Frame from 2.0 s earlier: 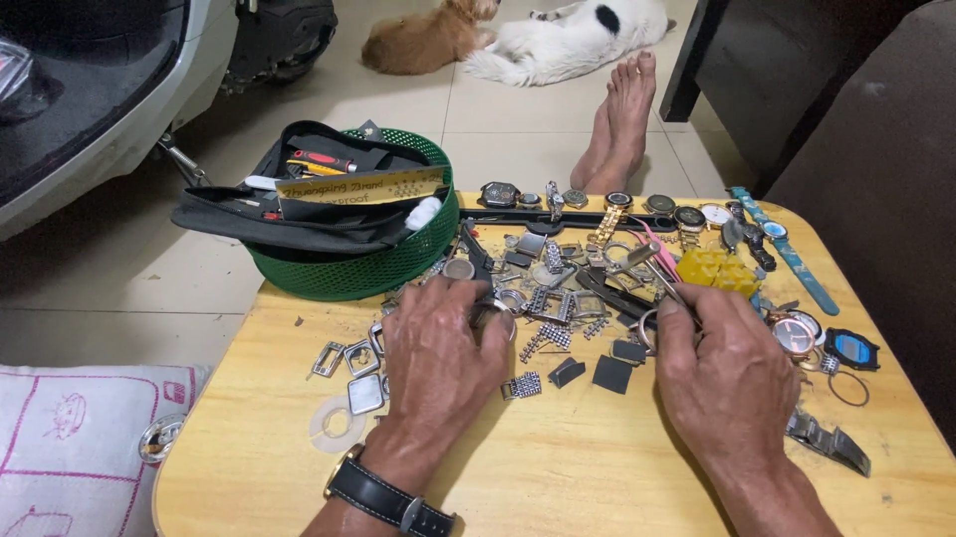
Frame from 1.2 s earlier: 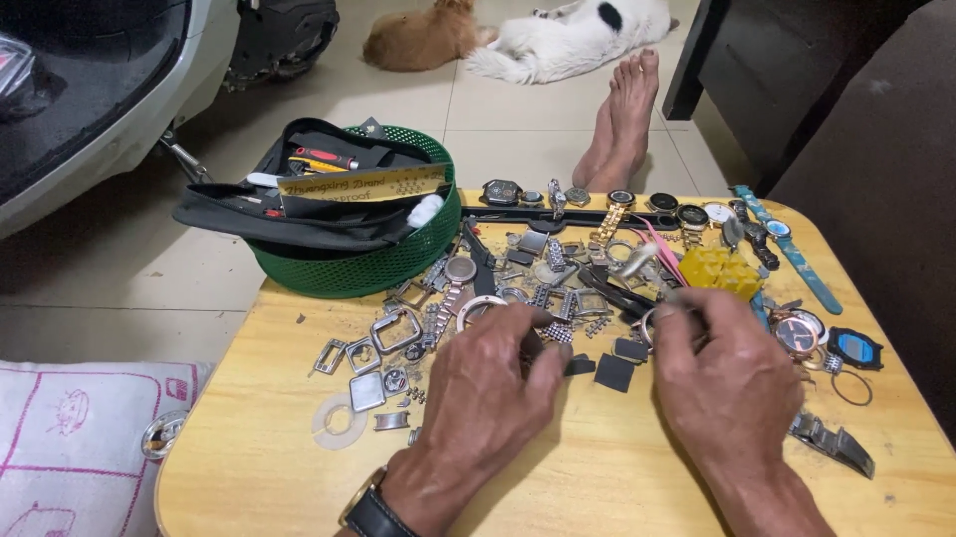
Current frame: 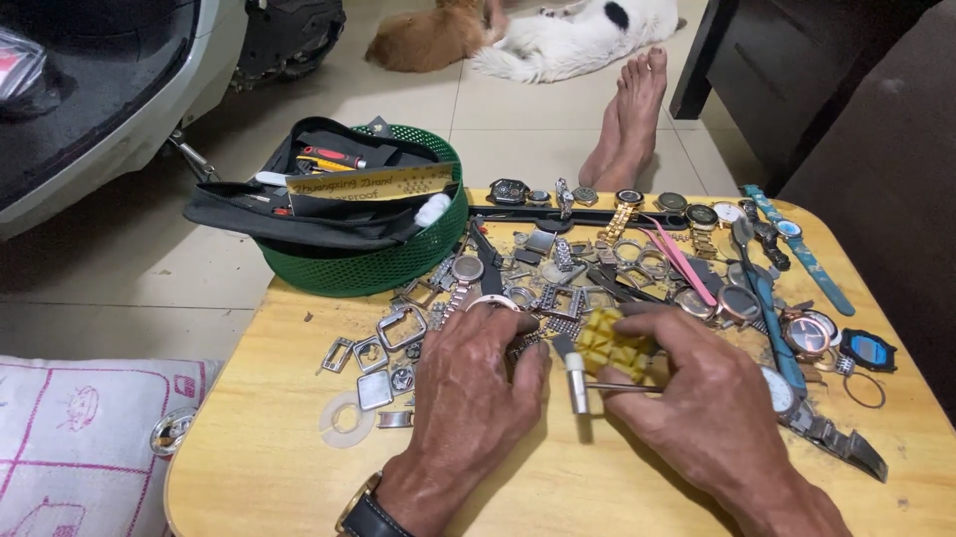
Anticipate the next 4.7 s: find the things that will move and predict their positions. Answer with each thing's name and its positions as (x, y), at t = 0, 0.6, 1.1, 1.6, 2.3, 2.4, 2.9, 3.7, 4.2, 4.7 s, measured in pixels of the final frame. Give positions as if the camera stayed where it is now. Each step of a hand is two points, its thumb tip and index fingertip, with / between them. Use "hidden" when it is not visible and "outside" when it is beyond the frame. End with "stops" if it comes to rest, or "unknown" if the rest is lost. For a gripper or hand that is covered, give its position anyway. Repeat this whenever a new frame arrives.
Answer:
small watchmaker's hammer: (596, 386) (589, 401) (607, 370) (619, 317) (607, 324) (607, 324) (614, 322) (643, 297) (642, 301) (626, 321)
yellow plastic watch band holder block: (615, 348) (605, 363) (586, 366) stops
left hand: (535, 349)/(535, 333) (536, 349)/(534, 358) (532, 344)/(534, 349) (496, 312)/(495, 311) (584, 226)/(592, 226) (611, 229)/(623, 225) (646, 239)/(644, 229) (613, 238)/(652, 142) (580, 352)/(606, 330) (567, 343)/(570, 354)
right hand: (611, 386)/(622, 333) (616, 411)/(606, 356) (601, 379)/(618, 338) (641, 342)/(643, 338) (644, 349)/(641, 337) (641, 348)/(642, 335) (646, 347)/(646, 332) (669, 328)/(670, 324) (665, 335)/(669, 326) (652, 354)/(652, 348)

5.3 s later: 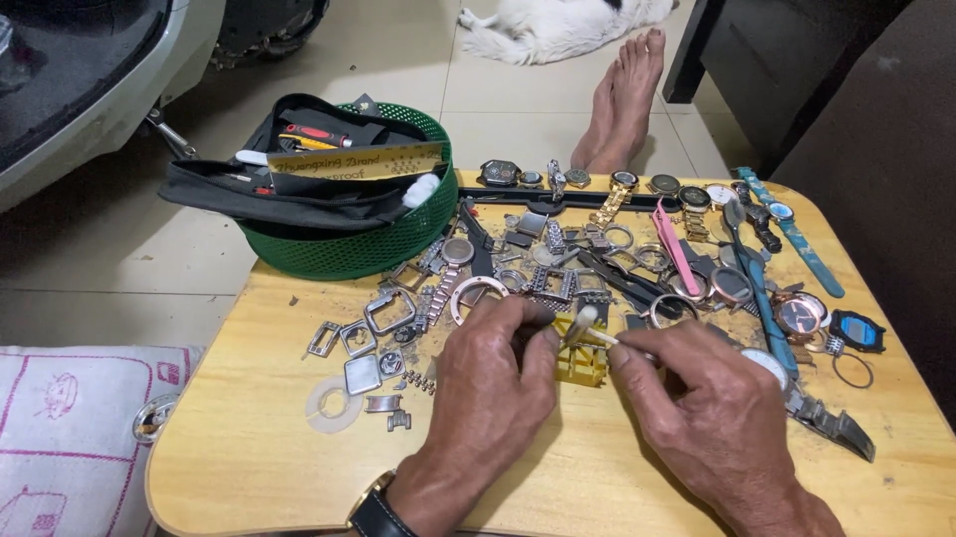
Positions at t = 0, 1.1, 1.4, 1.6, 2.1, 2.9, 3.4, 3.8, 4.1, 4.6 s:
small watchmaker's hammer: (597, 334) (603, 335) (598, 341) (603, 320) (607, 310) (635, 287) (622, 315) (639, 314) (615, 333) (609, 335)
short metal watch band piece: (562, 324) hidden hidden hidden (598, 333) (593, 333) (597, 337) (597, 339) (594, 343) (588, 343)
left hand: (546, 338)/(552, 331) (543, 342)/(551, 330) (542, 342)/(552, 330) (550, 344)/(558, 334) (573, 339)/(570, 344) (566, 346)/(568, 341) (568, 352)/(570, 350) (566, 353)/(569, 356) (568, 354)/(569, 357) (567, 357)/(569, 345)
right hand: (626, 360)/(626, 349) (625, 363)/(620, 367) (629, 371)/(621, 369) (631, 347)/(623, 353) (630, 338)/(623, 334) (643, 316)/(645, 318) (640, 344)/(639, 336) (657, 342)/(658, 333) (637, 356)/(639, 356) (634, 362)/(635, 351)

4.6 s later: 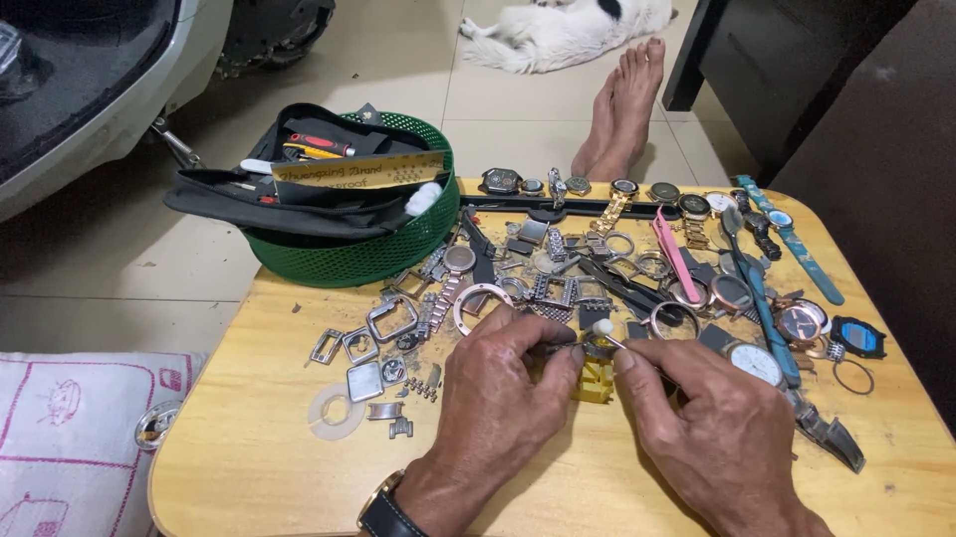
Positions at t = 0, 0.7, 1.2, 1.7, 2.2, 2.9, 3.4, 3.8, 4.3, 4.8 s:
small watchmaker's hammer: (609, 339) (617, 315) (610, 325) (599, 330) (616, 322) (619, 325) (617, 322) (604, 331) (605, 329) (597, 337)
short metal watch band piece: (589, 346) (587, 336) (571, 329) (567, 338) (572, 339) (575, 339) (574, 336) (573, 339) stops
left hand: (567, 360)/(569, 348) (555, 359)/(568, 344) (548, 338)/(546, 342) (552, 356)/(553, 349) (547, 356)/(551, 360) (547, 356)/(551, 364) (547, 356)/(550, 362) (550, 355)/(554, 351) (548, 355)/(554, 359) (548, 358)/(558, 359)
right hand: (634, 366)/(635, 354) (647, 364)/(644, 347) (651, 362)/(649, 363) (639, 368)/(638, 367) (654, 359)/(655, 357) (663, 361)/(663, 361) (661, 356)/(659, 362) (649, 364)/(644, 367) (648, 362)/(645, 364) (640, 373)/(636, 380)

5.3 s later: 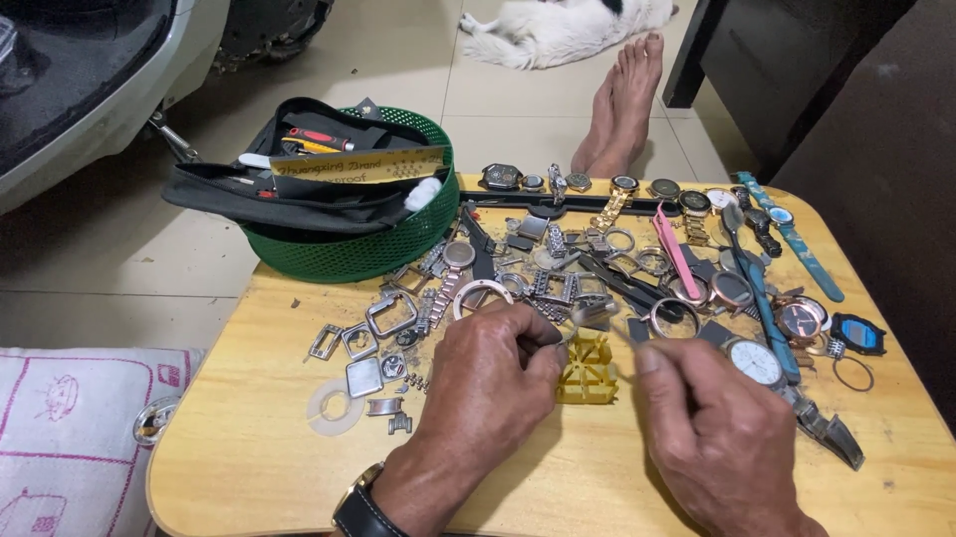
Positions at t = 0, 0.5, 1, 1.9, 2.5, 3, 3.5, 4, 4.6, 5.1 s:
small watchmaker's hammer: (608, 324) (594, 334) (612, 327) (595, 334) (597, 343) (622, 317) (625, 324) (625, 346) (641, 333) (646, 336)
short metal watch band piece: (568, 340) (569, 343) (568, 342) (568, 344) (573, 349) (583, 343) (592, 355) (594, 355) (590, 355) hidden
left hand: (552, 359)/(554, 358) (548, 360)/(554, 366) (548, 359)/(554, 361) (551, 360)/(555, 364) (551, 363)/(556, 367) (557, 363)/(559, 377) (572, 365)/(573, 364) (568, 356)/(574, 359) (566, 365)/(579, 357) (580, 349)/(575, 356)
right hand: (651, 359)/(643, 370) (634, 369)/(629, 382) (649, 363)/(644, 373) (635, 372)/(631, 382) (638, 374)/(637, 391) (660, 357)/(658, 364) (660, 363)/(656, 373) (667, 379)/(663, 392) (679, 371)/(678, 384) (680, 373)/(677, 383)

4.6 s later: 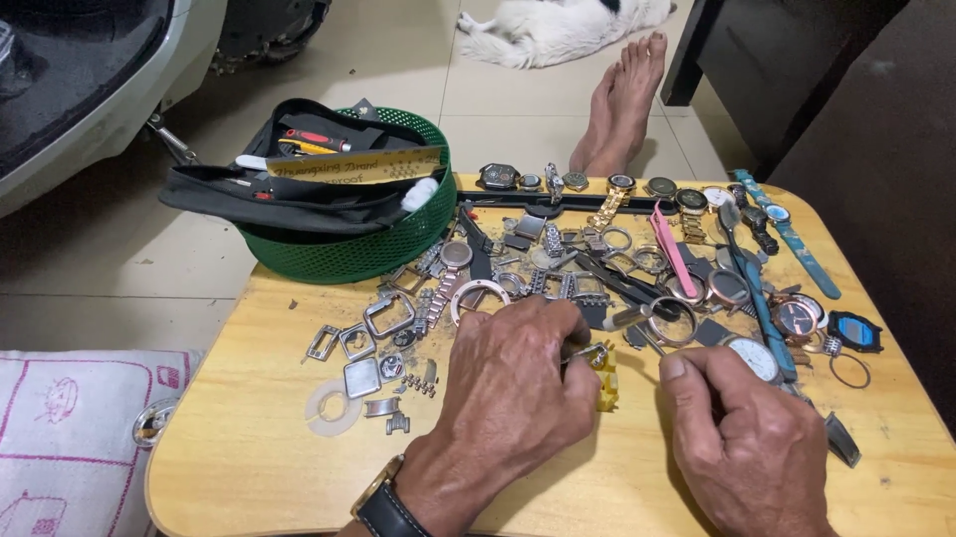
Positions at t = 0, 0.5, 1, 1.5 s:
small watchmaker's hammer: (641, 330) (646, 333) (622, 345) (632, 343)
left hand: (566, 362)/(579, 354) (580, 346)/(575, 353) stops
right hand: (679, 368)/(678, 380) (681, 370)/(678, 379) (660, 382)/(661, 384) (673, 374)/(668, 390)

